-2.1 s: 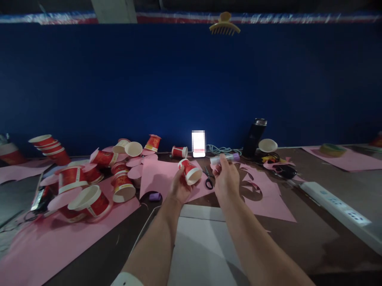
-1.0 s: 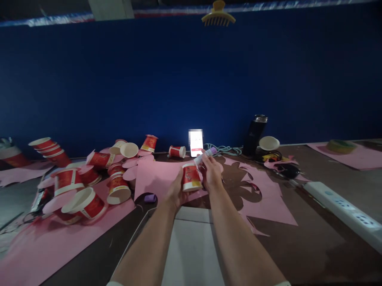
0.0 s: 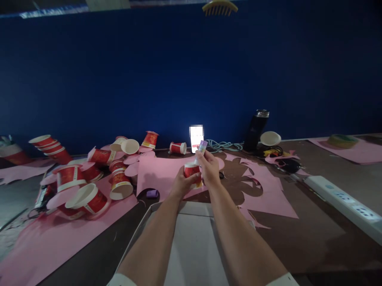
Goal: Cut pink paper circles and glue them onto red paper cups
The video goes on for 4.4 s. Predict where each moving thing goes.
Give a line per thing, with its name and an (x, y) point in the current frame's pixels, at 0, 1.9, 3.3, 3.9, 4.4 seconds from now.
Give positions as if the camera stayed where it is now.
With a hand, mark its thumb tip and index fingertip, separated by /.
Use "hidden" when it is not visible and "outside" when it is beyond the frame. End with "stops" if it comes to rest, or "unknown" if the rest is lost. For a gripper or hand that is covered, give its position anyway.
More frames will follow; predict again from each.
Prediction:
red paper cup: (192, 173) hidden (189, 172) (186, 170) (182, 170)
purple glue stick: (201, 151) (206, 151) (195, 154) (227, 154) (231, 162)
right hand: (198, 151)/(195, 151) (204, 150)/(200, 152) (193, 156)/(193, 152) (226, 150)/(221, 154) (238, 159)/(234, 161)

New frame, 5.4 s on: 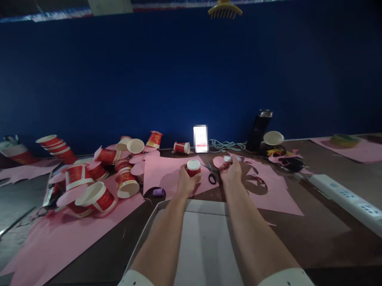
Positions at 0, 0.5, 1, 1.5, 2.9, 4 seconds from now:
purple glue stick: (229, 160) (226, 160) (226, 153) (208, 150) (195, 156) (244, 159)
purple glue cap: (158, 192) (162, 192) (189, 160) (187, 163) (185, 164) (235, 153)
left hand: (201, 172)/(190, 164) (160, 191)/(164, 186) (188, 166)/(187, 159) (187, 168)/(186, 159) (187, 168)/(185, 160) (194, 171)/(180, 159)
right hand: (232, 155)/(230, 158) (229, 154)/(227, 158) (228, 147)/(223, 151) (200, 154)/(199, 150) (189, 161)/(189, 154) (243, 151)/(240, 158)

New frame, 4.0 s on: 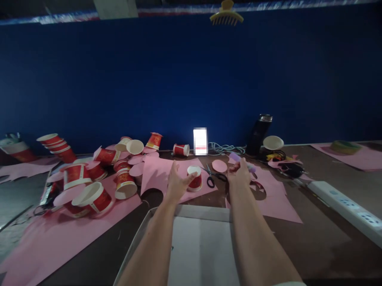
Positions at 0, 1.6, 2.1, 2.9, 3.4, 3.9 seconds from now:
purple glue stick: (242, 163) (245, 172) stops
purple glue cap: (234, 156) (237, 164) stops
pink paper circle: (219, 166) (207, 148) (194, 163) (191, 165) (196, 166) (195, 167)
left hand: (193, 174)/(178, 161) (201, 182)/(186, 166) (199, 182)/(189, 168) (198, 178)/(188, 160) (200, 180)/(190, 163) unknown
right hand: (242, 155)/(239, 162) (215, 151)/(212, 147) (200, 165)/(196, 162) (200, 172)/(195, 170) (207, 160)/(205, 160) (202, 164)/(200, 162)

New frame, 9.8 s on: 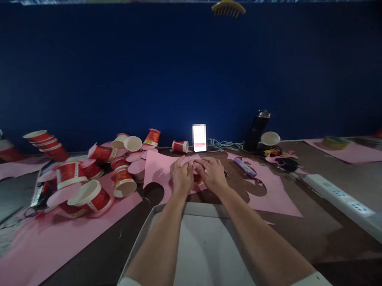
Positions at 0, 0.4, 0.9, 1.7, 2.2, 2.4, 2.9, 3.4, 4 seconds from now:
right hand: (197, 165)/(196, 160) (197, 165)/(196, 160) (195, 165)/(196, 160) (200, 163)/(197, 162) (201, 165)/(196, 159) (201, 166)/(197, 158) (201, 165)/(199, 157) (201, 166)/(198, 158) (198, 165)/(205, 153)

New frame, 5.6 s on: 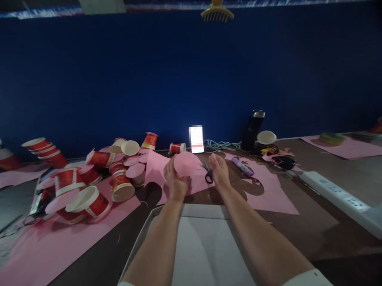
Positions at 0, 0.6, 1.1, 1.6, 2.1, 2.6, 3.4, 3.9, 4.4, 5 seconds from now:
pink paper circle: (186, 164) (185, 165) (189, 165) (195, 161) stops
left hand: (187, 172)/(178, 158) (186, 169)/(176, 157) (191, 171)/(180, 158) (194, 170)/(175, 157) (192, 167)/(181, 159) (191, 167)/(182, 160) (189, 164)/(182, 160) stops
right hand: (213, 154)/(209, 155) (209, 155)/(204, 154) (197, 164)/(192, 154) (201, 160)/(200, 159) (199, 162)/(199, 162) (194, 166)/(196, 157) unknown

